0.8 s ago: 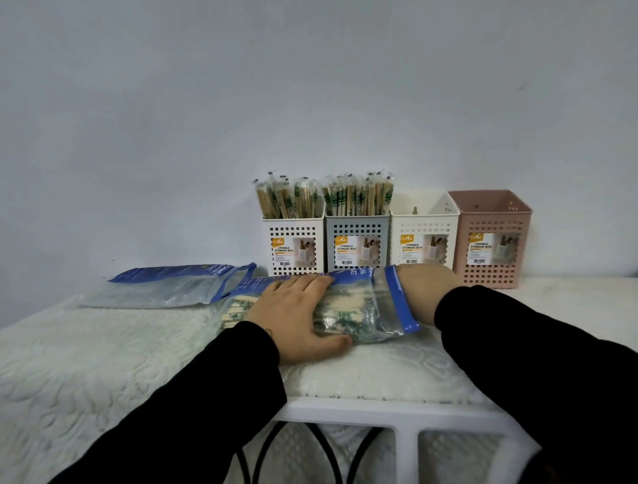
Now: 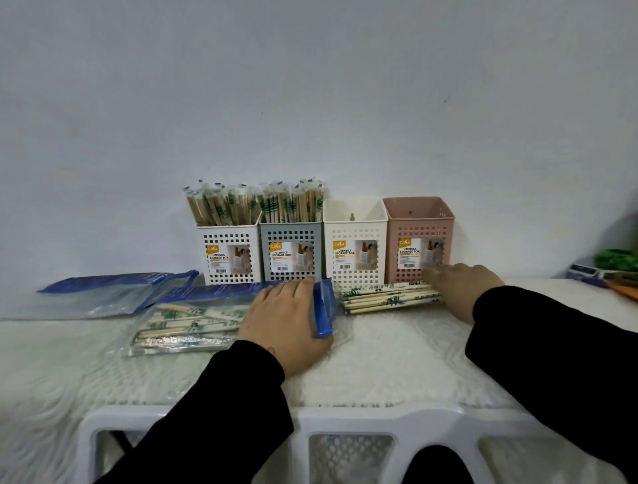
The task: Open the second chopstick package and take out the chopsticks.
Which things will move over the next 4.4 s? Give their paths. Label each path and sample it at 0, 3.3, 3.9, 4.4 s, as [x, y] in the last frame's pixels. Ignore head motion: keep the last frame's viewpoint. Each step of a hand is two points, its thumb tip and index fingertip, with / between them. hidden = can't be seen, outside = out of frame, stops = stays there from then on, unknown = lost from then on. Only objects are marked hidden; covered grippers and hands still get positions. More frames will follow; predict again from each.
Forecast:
pile of wrapped chopsticks: [392, 297] hidden [384, 297] [411, 300]
left hand: [333, 321]/[315, 270] [275, 339]/[254, 267] [347, 313]/[336, 270] [348, 314]/[337, 276]
right hand: [454, 290]/[427, 273] [314, 294]/[312, 286] [433, 290]/[405, 272] [476, 300]/[443, 266]

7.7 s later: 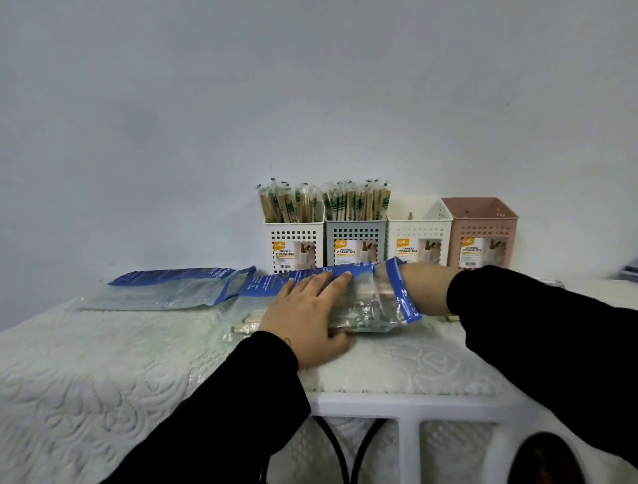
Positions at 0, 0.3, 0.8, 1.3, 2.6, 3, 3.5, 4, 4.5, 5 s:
blue and clear plastic package: [324, 301] [337, 306] [320, 309] [319, 307] [319, 307] [332, 305] [326, 308] [327, 305] [323, 303] [328, 304]
pile of wrapped chopsticks: hidden hidden [516, 303] [593, 306] [578, 307] stops
bunch of wrapped chopsticks: hidden hidden hidden hidden hidden [346, 321] [347, 326] [347, 320] [425, 292] [496, 275]
left hand: [352, 331]/[351, 265] [407, 336]/[403, 267] [394, 332]/[382, 286] [527, 314]/[508, 273] [437, 290]/[395, 258] [360, 341]/[325, 280] [343, 320]/[313, 280] [345, 328]/[328, 290] [337, 316]/[342, 295] [423, 277]/[378, 287]
right hand: [396, 290]/[381, 279] [417, 302]/[397, 285] [552, 315]/[500, 283] [573, 312]/[536, 275] [494, 292]/[476, 286] [396, 308]/[384, 293] [380, 325]/[391, 320] [361, 315]/[375, 314] [476, 285]/[451, 266] [546, 286]/[522, 260]

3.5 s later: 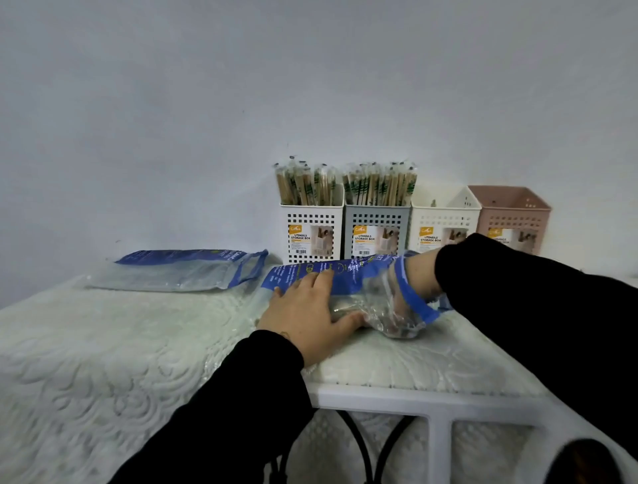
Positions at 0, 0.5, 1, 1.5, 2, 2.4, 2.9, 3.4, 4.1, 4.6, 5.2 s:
blue and clear plastic package: [344, 296] [345, 293] [341, 290] [348, 292] [358, 293] [358, 293] [358, 293] [358, 293] [358, 293] [353, 284] [310, 273]
pile of wrapped chopsticks: outside outside outside outside [631, 302] [595, 303] [569, 303] [563, 303] [556, 304] stops
bunch of wrapped chopsticks: [367, 315] [366, 309] [451, 284] [526, 268] [550, 273] hidden hidden hidden hidden hidden hidden
left hand: [365, 309]/[331, 266] [368, 318]/[348, 277] [357, 305]/[362, 284] [452, 268]/[401, 276] [536, 284]/[501, 259] [483, 256]/[447, 255] [479, 262]/[445, 259] [479, 257]/[447, 261] [384, 257]/[387, 264] [276, 276]/[256, 277] [205, 227]/[198, 250]
right hand: [401, 316]/[413, 311] [381, 305]/[395, 304] [507, 279]/[479, 257] [579, 282]/[553, 254] [582, 280]/[552, 243] [580, 255]/[576, 274] [570, 257]/[563, 274] [595, 257]/[586, 269] [507, 259]/[504, 282] [435, 303]/[443, 297] [416, 241]/[421, 255]

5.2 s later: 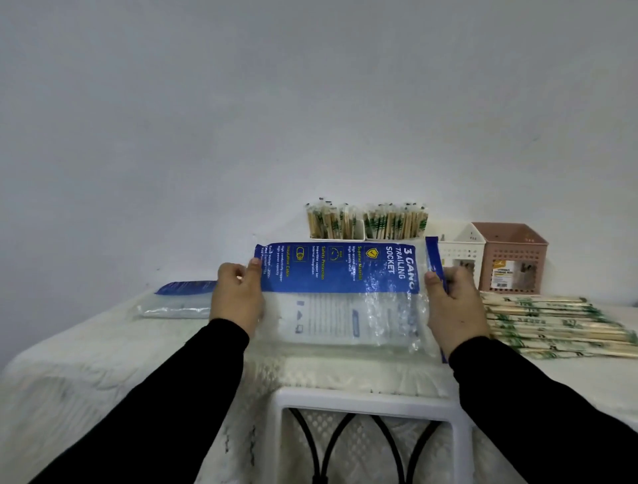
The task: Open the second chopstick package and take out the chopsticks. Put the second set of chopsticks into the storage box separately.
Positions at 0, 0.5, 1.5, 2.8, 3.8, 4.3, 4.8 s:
blue and clear plastic package: [344, 296] [235, 281] [248, 293] [242, 291] stops
pile of wrapped chopsticks: [543, 325] [543, 325] [543, 325] [534, 327] [568, 326] [554, 325] [547, 323]
left hand: [254, 257]/[247, 277] [168, 286]/[166, 268] [228, 285]/[225, 290] [488, 272]/[441, 291] [580, 333]/[565, 302] [569, 353]/[560, 337] [562, 352]/[547, 340]
right hand: [431, 270]/[435, 282] [290, 272]/[278, 268] [298, 278]/[300, 276] [590, 282]/[580, 298] [605, 296]/[586, 292] [601, 295]/[583, 313] [632, 280]/[597, 301]

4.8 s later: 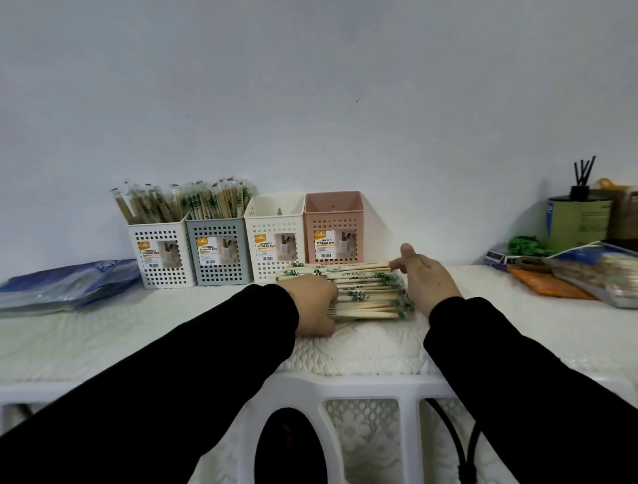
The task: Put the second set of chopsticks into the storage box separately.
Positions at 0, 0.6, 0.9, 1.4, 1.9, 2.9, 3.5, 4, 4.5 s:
pile of wrapped chopsticks: [354, 291] [320, 287] stops
bunch of wrapped chopsticks: [334, 284] [256, 271] [252, 261] [243, 250] [196, 250] [215, 216] [267, 189] [286, 197] [286, 197]
bunch of wrapped chopsticks: hidden [312, 301] [308, 301] [306, 294] [314, 243] [299, 208] [297, 185] [292, 195] [292, 195]
left hand: [333, 321]/[326, 310] [237, 279]/[233, 262] [237, 272]/[229, 263] [227, 265]/[224, 254] [211, 239]/[212, 246] [213, 187]/[211, 199] [271, 191]/[264, 195] [275, 209]/[267, 190] [335, 295]/[336, 273]
right hand: [406, 243]/[388, 266] [331, 318]/[322, 288] [332, 319]/[328, 297] [324, 317]/[323, 305] [303, 231]/[306, 214] [294, 179]/[301, 191] [288, 178]/[301, 188] [319, 182]/[330, 186] [348, 265]/[348, 265]

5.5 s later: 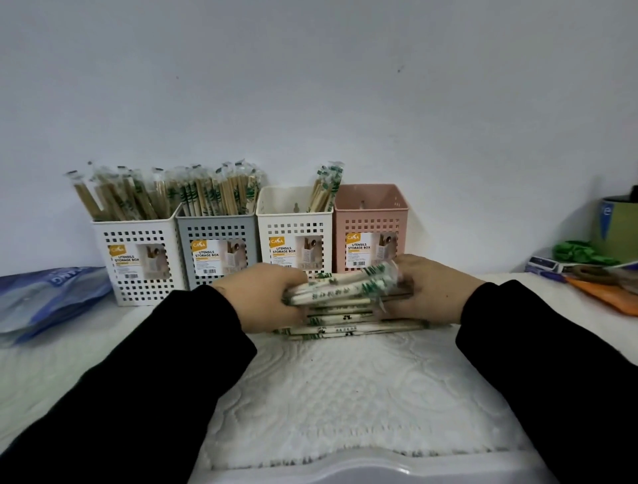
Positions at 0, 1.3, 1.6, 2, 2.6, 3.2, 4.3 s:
bunch of wrapped chopsticks: [334, 288] [307, 259] [298, 256] [283, 250] [230, 261] [221, 280] [289, 167]
bunch of wrapped chopsticks: hidden [351, 304] [353, 312] [351, 309] [403, 269] [393, 280] [322, 180]
left hand: [308, 306]/[298, 301] [289, 284]/[277, 286] [283, 285]/[271, 290] [268, 279]/[255, 287] [257, 248]/[247, 258] [248, 234]/[216, 259] [301, 184]/[281, 190]
right hand: [374, 313]/[368, 283] [365, 309]/[370, 301] [359, 329]/[368, 318] [364, 326]/[373, 318] [378, 227]/[394, 214] [355, 198]/[380, 245] [303, 172]/[324, 180]

